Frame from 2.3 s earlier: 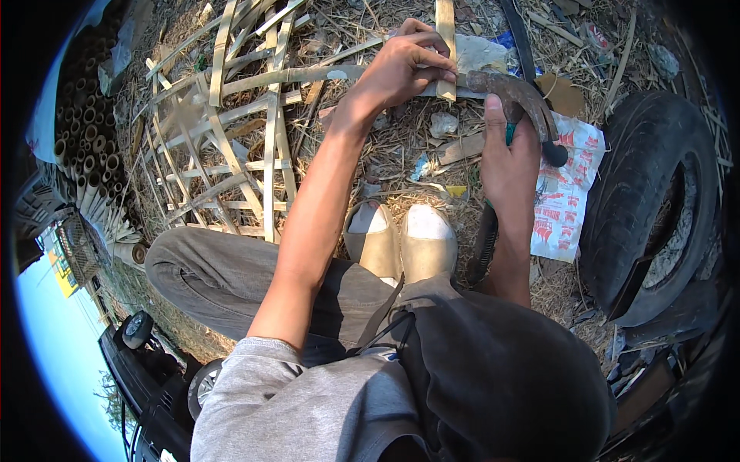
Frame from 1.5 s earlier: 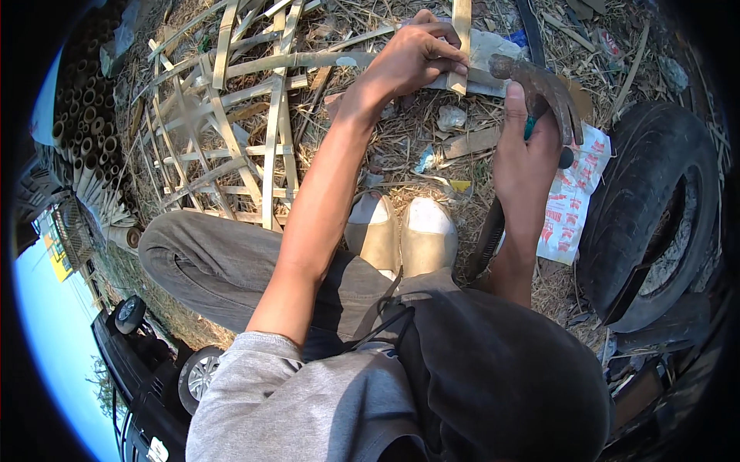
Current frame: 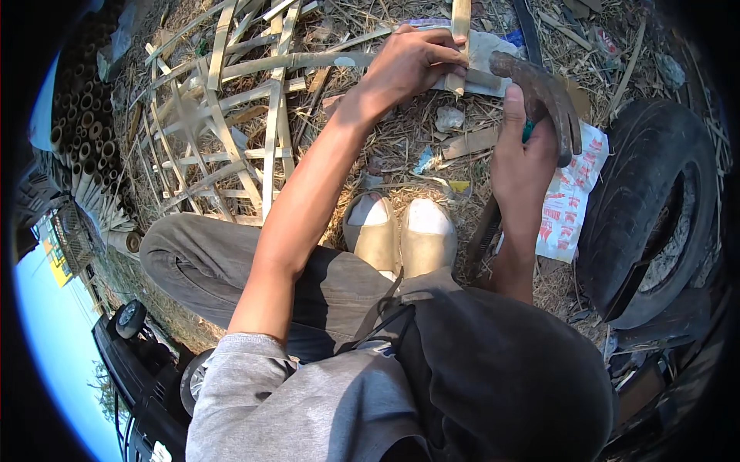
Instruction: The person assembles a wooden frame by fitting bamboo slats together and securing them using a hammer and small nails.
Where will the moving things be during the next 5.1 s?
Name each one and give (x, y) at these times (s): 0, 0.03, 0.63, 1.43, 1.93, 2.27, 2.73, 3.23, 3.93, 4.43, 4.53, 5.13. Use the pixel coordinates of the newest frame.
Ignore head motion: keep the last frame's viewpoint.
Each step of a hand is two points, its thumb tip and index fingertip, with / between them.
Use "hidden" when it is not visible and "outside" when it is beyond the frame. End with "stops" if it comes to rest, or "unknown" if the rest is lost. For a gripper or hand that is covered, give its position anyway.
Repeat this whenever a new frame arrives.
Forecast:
claw hammer with green and black handle: (527, 129) (514, 124) (531, 116) (482, 101) (508, 165) (513, 170) (505, 132) (502, 123) (536, 129) (534, 152) (537, 154) (509, 90)
bamboo lattice frame: (225, 110) (226, 109) (223, 107) (223, 104) (224, 106) (227, 106) (225, 108) (231, 106) (226, 99) (235, 99) stops
wide pale bamboo slat: (459, 32) (459, 33) (458, 32) (448, 18) (448, 33) (451, 44) (451, 46) (457, 52) (455, 36) (450, 79) (452, 85) (456, 36)
left hand: (452, 68)/(466, 63) (452, 70)/(465, 65) (451, 68)/(464, 62) (451, 69)/(459, 61) (448, 69)/(460, 62) (452, 84)/(475, 48) (456, 81)/(472, 40) (458, 85)/(473, 44) (454, 84)/(476, 42) (491, 56)/(481, 57) (481, 54)/(472, 51) (343, 21)/(336, 20)
right hand: (506, 86)/(507, 82) (503, 86)/(505, 80) (508, 77)/(522, 75) (448, 88)/(478, 56) (526, 112)/(509, 116) (505, 174)/(486, 177) (506, 147)/(484, 162) (504, 137)/(484, 159) (540, 145)/(512, 165) (536, 162)/(509, 182) (539, 162)/(511, 182) (461, 78)/(486, 103)

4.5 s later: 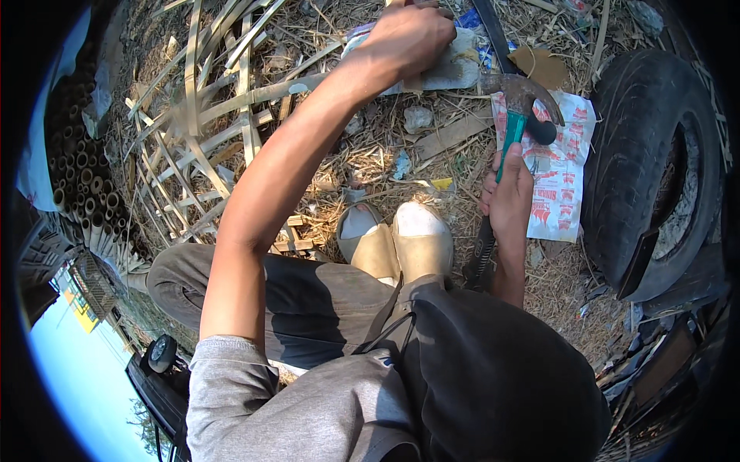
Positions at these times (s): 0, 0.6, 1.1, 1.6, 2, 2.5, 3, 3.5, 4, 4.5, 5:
claw hammer with green and black handle: (512, 136) (466, 76) (459, 78) (464, 63) (458, 62) (461, 65) (498, 40) (460, 28) (459, 25) (496, 53) (486, 63)
wide pale bamboo slat: (413, 83) (400, 34) (402, 39) (401, 27) (400, 26) (403, 30) (392, 4) (392, 4) (392, 4) (405, 40) (396, 23)
left hand: (432, 44)/(423, 44) (287, 48)/(282, 48) (286, 45)/(276, 56) (277, 37)/(269, 53) (278, 24)/(267, 36) (326, 9)/(326, 13) (415, 22)/(418, 24) (413, 38)/(409, 29) (411, 36)/(416, 23) (400, 42)/(404, 34) (408, 45)/(413, 33)
right hand: (515, 146)/(491, 171) (412, 77)/(446, 95) (407, 81)/(445, 90) (410, 67)/(446, 76) (404, 67)/(440, 74) (407, 63)/(439, 71) (441, 21)/(464, 37) (423, 26)/(421, 37) (432, 20)/(431, 39) (469, 44)/(472, 72) (460, 54)/(471, 86)

